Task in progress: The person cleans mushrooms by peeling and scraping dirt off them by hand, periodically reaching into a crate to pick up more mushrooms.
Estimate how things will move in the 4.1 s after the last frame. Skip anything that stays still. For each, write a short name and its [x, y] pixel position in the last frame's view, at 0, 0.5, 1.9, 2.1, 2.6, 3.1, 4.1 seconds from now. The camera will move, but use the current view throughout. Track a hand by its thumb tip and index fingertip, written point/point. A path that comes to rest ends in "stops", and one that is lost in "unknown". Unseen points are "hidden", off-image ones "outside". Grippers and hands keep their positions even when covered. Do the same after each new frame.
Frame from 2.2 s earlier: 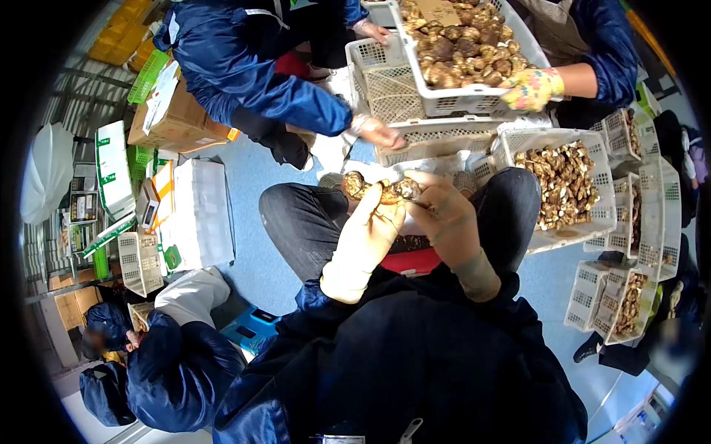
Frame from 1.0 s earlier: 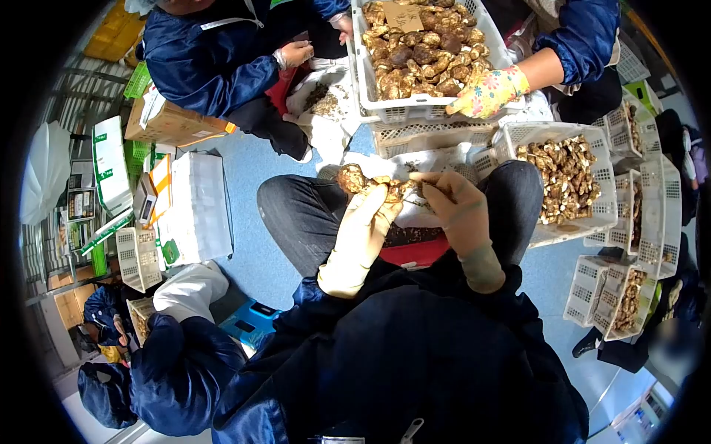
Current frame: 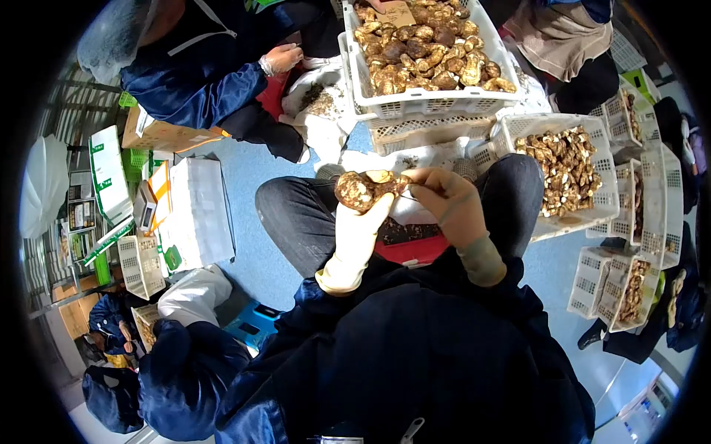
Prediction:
handful of brown mushrooms: [369, 188] [367, 186] [385, 195] [400, 210] [397, 199] stops
small metal knife: [410, 185] [411, 186] [418, 190] [438, 192] [430, 197] [428, 195] [415, 190]
left hand: [389, 196]/[386, 176] [376, 195]/[381, 173] [407, 205]/[400, 162] [359, 213]/[405, 175] [399, 214]/[398, 183] [400, 217]/[395, 181] [402, 211]/[399, 182]
right hand: [415, 188]/[418, 186] [419, 189]/[415, 182] [426, 190]/[421, 188] [439, 197]/[446, 199] [428, 205]/[434, 200] [430, 196]/[427, 195] [426, 193]/[432, 196]

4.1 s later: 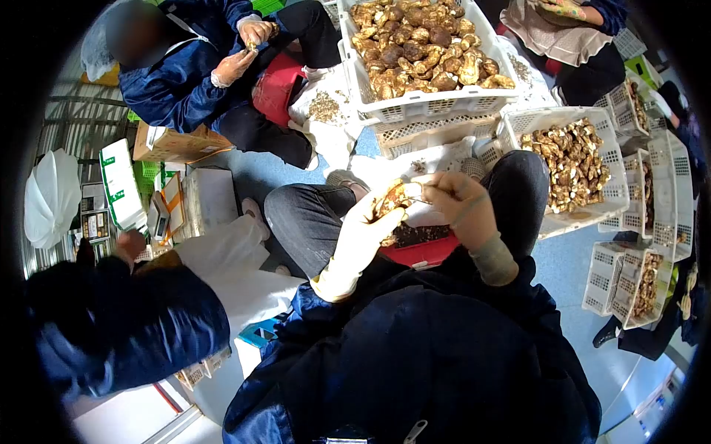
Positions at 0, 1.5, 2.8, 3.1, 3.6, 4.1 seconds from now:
handful of brown mushrooms: [392, 203] [403, 216] hidden hidden hidden hidden
handful of brown mushrooms: hidden hidden hidden hidden [394, 96] [377, 200]
small metal knife: [413, 192] [425, 211] hidden [427, 191] [464, 163] [395, 187]
left hand: [402, 213]/[399, 184] [395, 225]/[403, 197] [523, 113]/[523, 89] [430, 69]/[419, 56] [370, 74]/[392, 75] [390, 197]/[394, 169]
right hand: [425, 195]/[431, 197] [431, 212]/[428, 205] [431, 193]/[428, 193] [425, 197]/[429, 200] [466, 168]/[461, 169] [401, 197]/[403, 187]

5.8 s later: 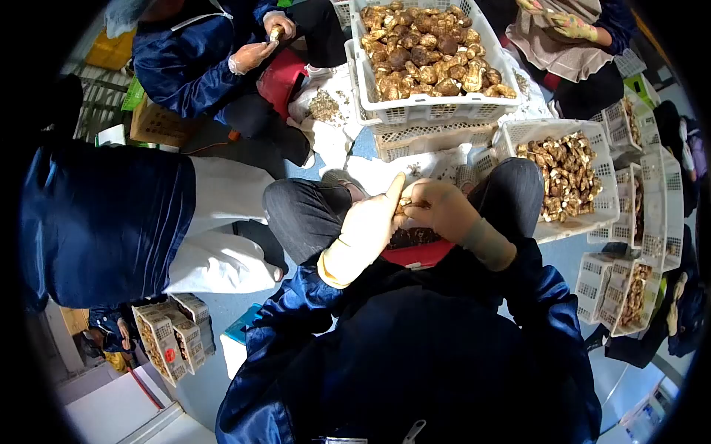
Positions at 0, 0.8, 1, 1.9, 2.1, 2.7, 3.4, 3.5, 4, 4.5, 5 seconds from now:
handful of brown mushrooms: [400, 208] [395, 231] [387, 224] [396, 211] [398, 208] [399, 199] [398, 197] [398, 197] [403, 203] [526, 145] hidden
small metal knife: [407, 201] [407, 200] [409, 198] hidden hidden hidden [410, 195] [411, 195] [416, 198] [421, 200] [424, 202]
left hand: [403, 220]/[402, 175] [396, 212]/[408, 202] [399, 209]/[408, 199] [408, 221]/[408, 203] [408, 218]/[404, 201] [405, 206]/[397, 194] [402, 202]/[398, 191] [403, 202]/[400, 190] [410, 207]/[410, 190] [523, 116]/[521, 108] [407, 91]/[385, 78]
right hand: [411, 208]/[415, 204] [415, 204]/[417, 203] [414, 207]/[419, 203] [415, 208]/[421, 204] [415, 206]/[420, 203] [411, 198]/[417, 195] [412, 192]/[414, 194] [414, 192]/[415, 195] [420, 196]/[424, 198] [435, 202]/[429, 189] [425, 203]/[428, 207]

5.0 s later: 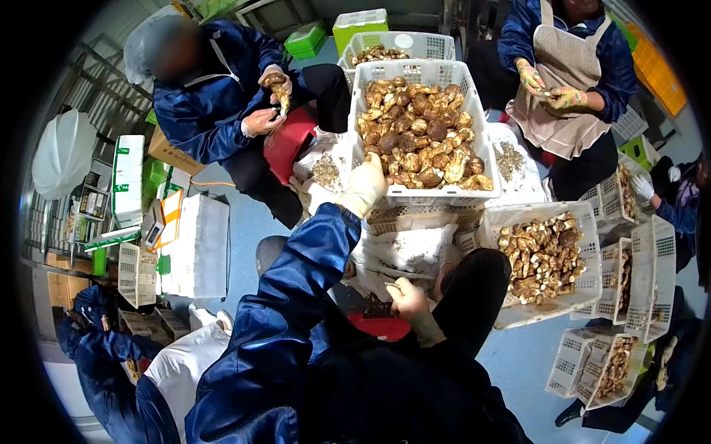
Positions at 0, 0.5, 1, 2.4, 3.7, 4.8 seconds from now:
handful of brown mushrooms: hidden [372, 171] [373, 246] [350, 294] [337, 307] [351, 288]
small metal knife: [390, 285] [405, 278] [422, 251] [369, 285] [360, 286] [371, 283]
left hand: [389, 179]/[371, 164] [384, 177]/[381, 159] [356, 237]/[389, 235] [349, 283]/[362, 266] [339, 285]/[356, 291] [353, 293]/[360, 278]
right hand: [390, 287]/[393, 290] [402, 281]/[403, 283] [419, 257]/[418, 258] [365, 283]/[371, 283] [362, 291]/[358, 282] [373, 290]/[378, 287]

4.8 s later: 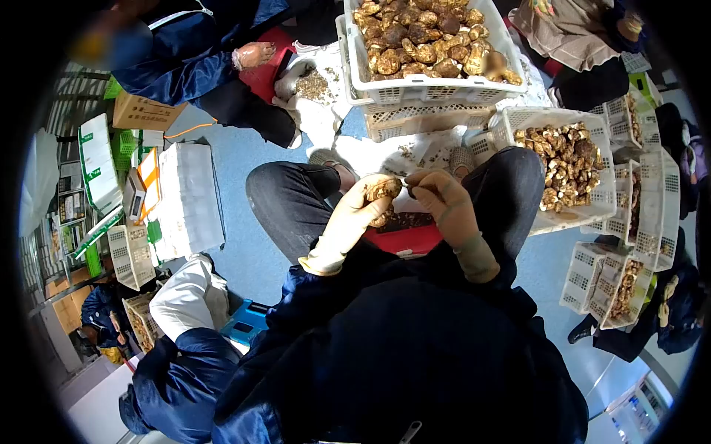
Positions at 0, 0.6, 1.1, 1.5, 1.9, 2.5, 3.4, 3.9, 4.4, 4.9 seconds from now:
handful of brown mushrooms: [383, 195] [385, 198] [387, 188] [392, 186] [384, 184] [392, 179] [388, 211] [491, 142] hidden hidden
small metal knife: [409, 185] [407, 191] [408, 180] [408, 173] [421, 157] [413, 164] hidden hidden hidden hidden
left hand: [388, 201]/[392, 181] [388, 209]/[394, 188] [394, 203]/[397, 178] [398, 198]/[398, 174] [397, 192]/[399, 170] [390, 184]/[393, 171] [389, 186]/[404, 177] [501, 123]/[494, 113] [446, 60]/[432, 50] [398, 39]/[419, 37]
right hand: [414, 193]/[419, 189] [410, 193]/[411, 191] [412, 185]/[410, 183] [412, 177]/[414, 177] [424, 159]/[421, 159] [413, 170]/[410, 162] [423, 167]/[423, 162] [434, 186]/[433, 187] [423, 195]/[421, 198] [433, 188]/[431, 193]

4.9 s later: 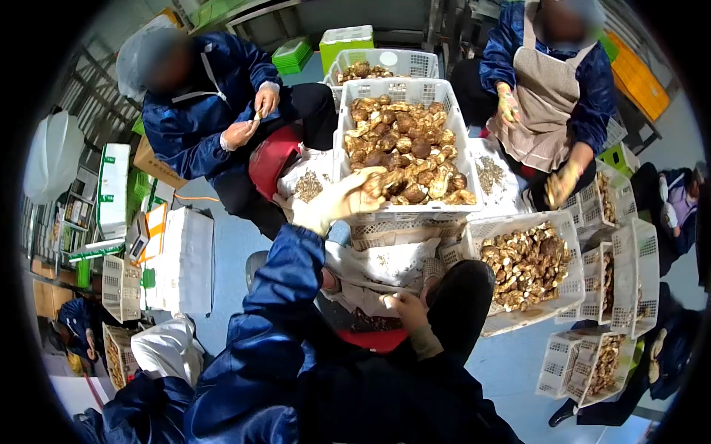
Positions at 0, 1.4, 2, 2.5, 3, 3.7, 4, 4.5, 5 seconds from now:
handful of brown mushrooms: [375, 185] [341, 312] [346, 320] [349, 318] [345, 320] [339, 321] [341, 326] [341, 325] [356, 306]
small metal knife: hidden [350, 279] [355, 290] [361, 283] [368, 276] [361, 292] [360, 301] hidden hidden
left hand: [365, 178]/[383, 173] [340, 297]/[349, 286] [346, 303]/[357, 296] [352, 306]/[355, 295] [351, 307]/[354, 295] [340, 302]/[356, 292] [343, 309]/[359, 302] [344, 306]/[363, 307] [361, 319]/[365, 310]
right hand: [390, 298]/[390, 301] [357, 279]/[357, 271] [363, 284]/[361, 279] [364, 282]/[365, 277] [367, 280]/[367, 277] [367, 287]/[365, 278] [368, 287]/[368, 282] [365, 289]/[361, 290] [368, 286]/[370, 282]

